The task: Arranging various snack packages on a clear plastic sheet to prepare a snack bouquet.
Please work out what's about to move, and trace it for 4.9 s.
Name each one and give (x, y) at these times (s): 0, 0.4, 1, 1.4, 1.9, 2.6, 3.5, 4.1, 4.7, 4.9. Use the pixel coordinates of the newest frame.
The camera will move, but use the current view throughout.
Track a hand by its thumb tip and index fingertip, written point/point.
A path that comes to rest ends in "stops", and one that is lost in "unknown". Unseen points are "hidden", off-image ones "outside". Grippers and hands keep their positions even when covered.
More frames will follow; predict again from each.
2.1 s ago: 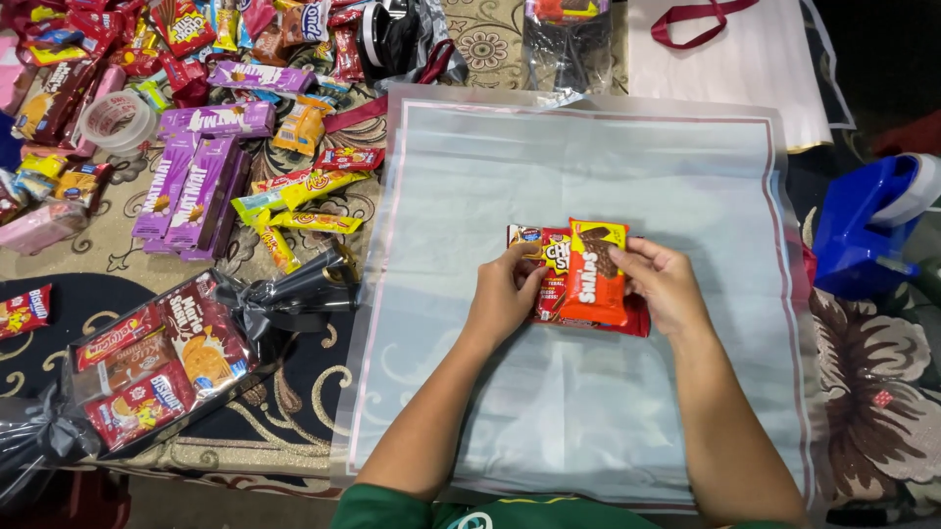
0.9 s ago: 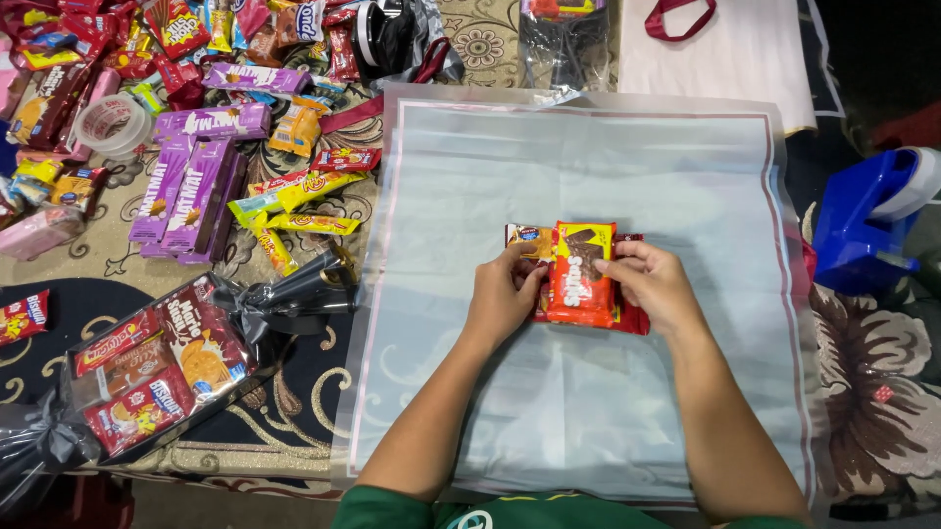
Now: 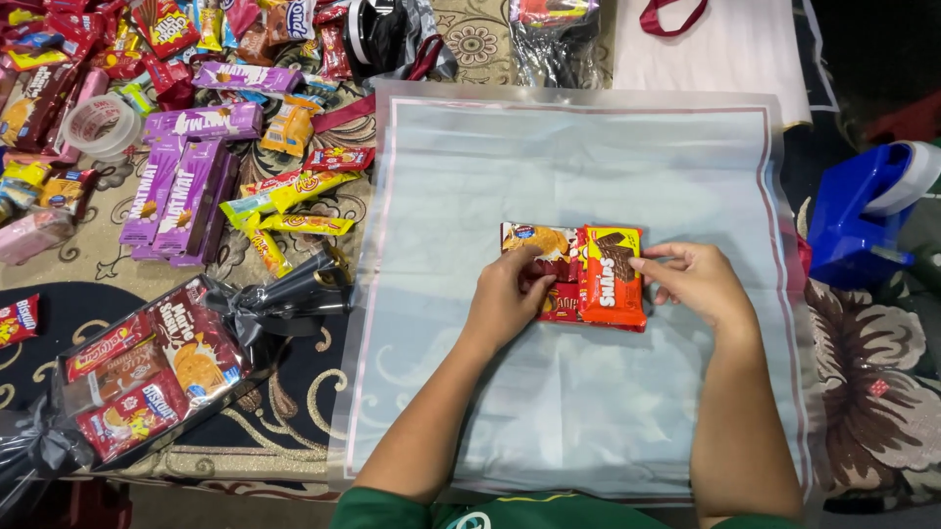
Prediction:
yellow wafer bar: (310, 185) (310, 185) (310, 185) (310, 185) (310, 185) (310, 185) (310, 185) (290, 190) (283, 211) (295, 201)
left hand: (549, 280)/(542, 254) (594, 334)/(586, 252) (593, 333)/(589, 256) (591, 332)/(587, 255) (484, 232)/(480, 211) (474, 233)/(470, 216) (439, 236)/(445, 231) (431, 229)/(434, 222) (422, 227)/(427, 219) (419, 226)/(425, 218)
right hand: (635, 266)/(644, 257) (632, 268)/(646, 252) (634, 272)/(646, 252) (634, 270)/(646, 251) (634, 264)/(647, 239) (653, 237)/(663, 220) (329, 210)/(316, 197) (302, 198)/(288, 180) (280, 239)/(265, 202) (286, 223)/(273, 189)

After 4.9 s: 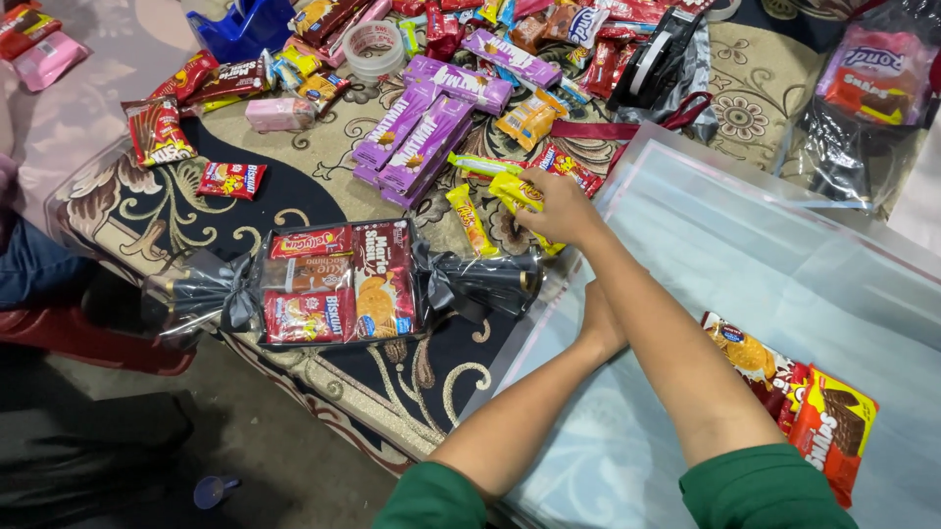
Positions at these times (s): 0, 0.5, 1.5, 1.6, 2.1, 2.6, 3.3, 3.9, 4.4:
yellow wafer bar: (522, 194) (683, 221) (823, 402) (815, 398) (799, 403) (797, 410) (818, 404) (814, 404) (818, 415)
yellow wafer bar: (522, 215) (658, 226) (717, 334) (720, 334) (727, 342) (730, 348) (765, 388) (779, 395) (786, 393)
left hand: (639, 278)/(646, 273) (646, 275)/(655, 278) (731, 357)/(721, 307) (735, 358)/(725, 309) (739, 368)/(734, 318) (740, 373)/(734, 324) (765, 417)/(765, 377) (767, 436)/(785, 387) (774, 449)/(799, 386)
right hand: (517, 214)/(520, 178) (665, 215)/(672, 192) (817, 411)/(839, 395) (804, 404)/(816, 394) (783, 424)/(806, 406) (794, 434)/(808, 425) (770, 442)/(776, 427) (781, 450)/(779, 433) (803, 487)/(824, 439)

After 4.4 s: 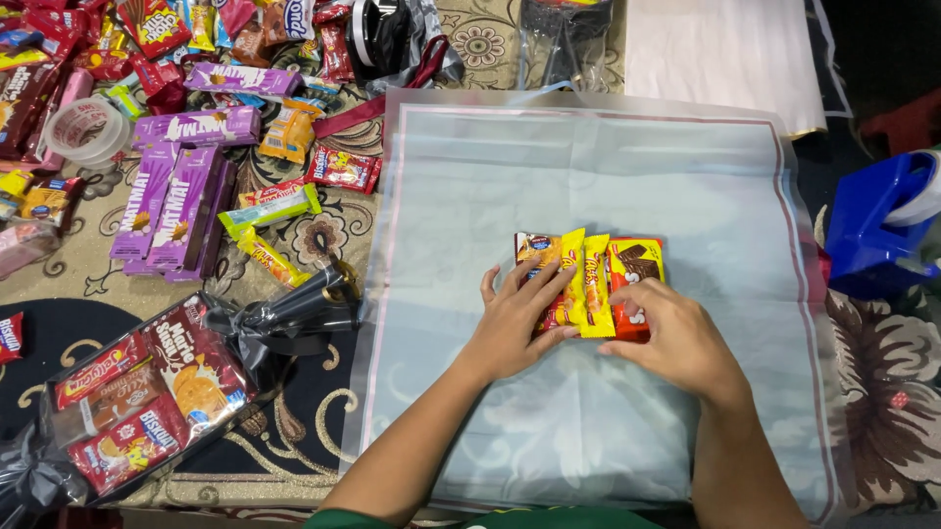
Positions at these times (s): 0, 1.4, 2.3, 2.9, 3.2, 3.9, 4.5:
yellow wafer bar: (597, 285) (597, 281) (598, 282) (598, 282) (598, 282) (587, 283) (548, 269)
yellow wafer bar: (572, 279) (576, 279) (577, 280) (577, 280) (577, 280) (564, 288) (534, 262)
left hand: (576, 333)/(573, 269) (578, 337)/(582, 283) (582, 340)/(578, 282) (581, 341)/(572, 277) (584, 349)/(569, 274) (440, 247)/(429, 222) (403, 242)/(387, 228)
right hand: (612, 349)/(610, 301) (614, 337)/(607, 331) (651, 312)/(672, 301) (644, 317)/(666, 305) (648, 301)/(672, 286) (569, 298)/(578, 292) (307, 201)/(292, 193)

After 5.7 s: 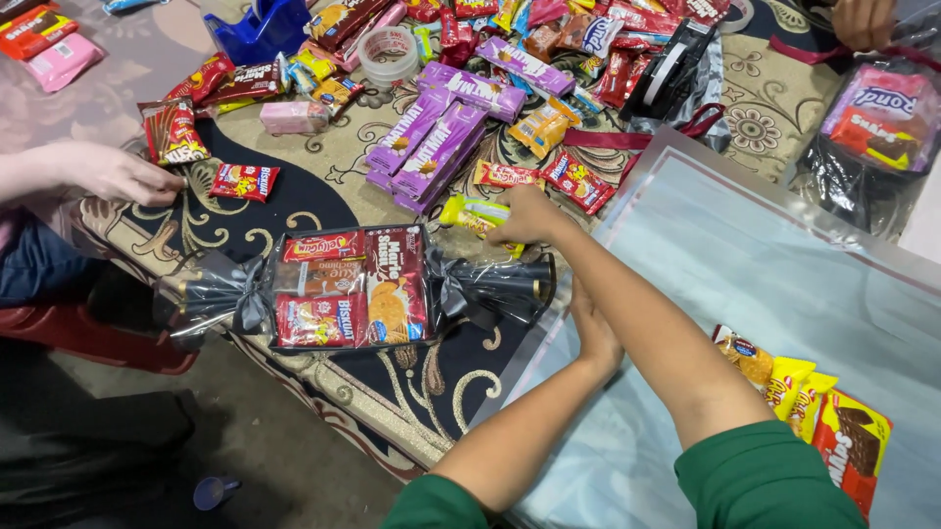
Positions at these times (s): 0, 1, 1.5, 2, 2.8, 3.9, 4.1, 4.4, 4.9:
yellow wafer bar: (493, 235) (606, 265) (600, 278) (596, 281) (695, 327) (704, 335) (702, 336) (691, 331) (666, 308)
lime green wafer bar: (479, 215) (623, 219) (571, 195) (574, 172) (782, 400) (743, 396) (757, 392) (804, 399) (695, 425)
left hand: (599, 275)/(603, 273) (606, 261)/(606, 263) (603, 275)/(601, 275) (601, 285)/(605, 272) (730, 336)/(725, 325) (750, 367)/(738, 346) (750, 363)/(738, 345) (690, 308)/(724, 320) (670, 296)/(680, 286)
right hand: (492, 242)/(498, 225) (601, 265)/(604, 240) (572, 222)/(572, 206) (543, 199)/(561, 185) (768, 413)/(735, 391) (735, 452)/(735, 441) (752, 452)/(753, 448) (782, 455)/(779, 447) (702, 485)/(693, 478)

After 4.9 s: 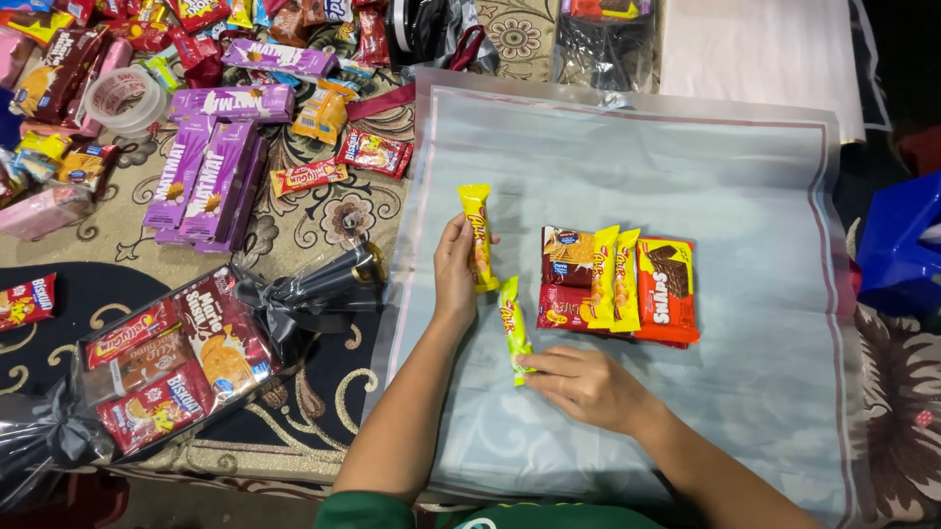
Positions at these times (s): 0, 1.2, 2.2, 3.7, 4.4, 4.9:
yellow wafer bar: (478, 237) (586, 267) stops
lime green wafer bar: (515, 332) (524, 356) (524, 356) (559, 270) stops
left hand: (466, 226)/(478, 212) (568, 284)/(577, 255) (567, 288)/(573, 261) (559, 288)/(565, 250) (566, 300)/(566, 245) (568, 325)/(567, 246)
right hand: (533, 380)/(523, 379) (585, 318)/(572, 311) (581, 336)/(573, 316) (567, 326)/(565, 311) (631, 304)/(640, 253) (568, 330)/(569, 213)

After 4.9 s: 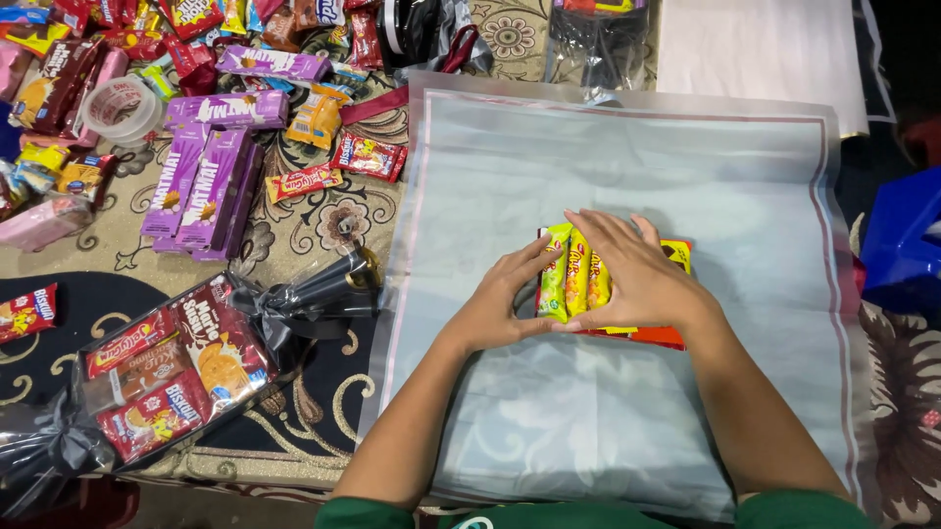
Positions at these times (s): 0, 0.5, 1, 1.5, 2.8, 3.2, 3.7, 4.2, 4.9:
left hand: (566, 328)/(565, 249) (560, 333)/(561, 247) (561, 333)/(560, 245) (553, 320)/(548, 243) (537, 293)/(547, 247) (533, 287)/(545, 247) (542, 293)/(550, 246) (538, 286)/(546, 241) (533, 275)/(540, 235)
right hand: (567, 333)/(565, 215) (572, 331)/(568, 212) (571, 331)/(569, 213) (647, 321)/(632, 213) (614, 319)/(596, 230) (640, 310)/(626, 216) (667, 323)/(649, 223) (671, 293)/(681, 207) (675, 273)/(699, 202)

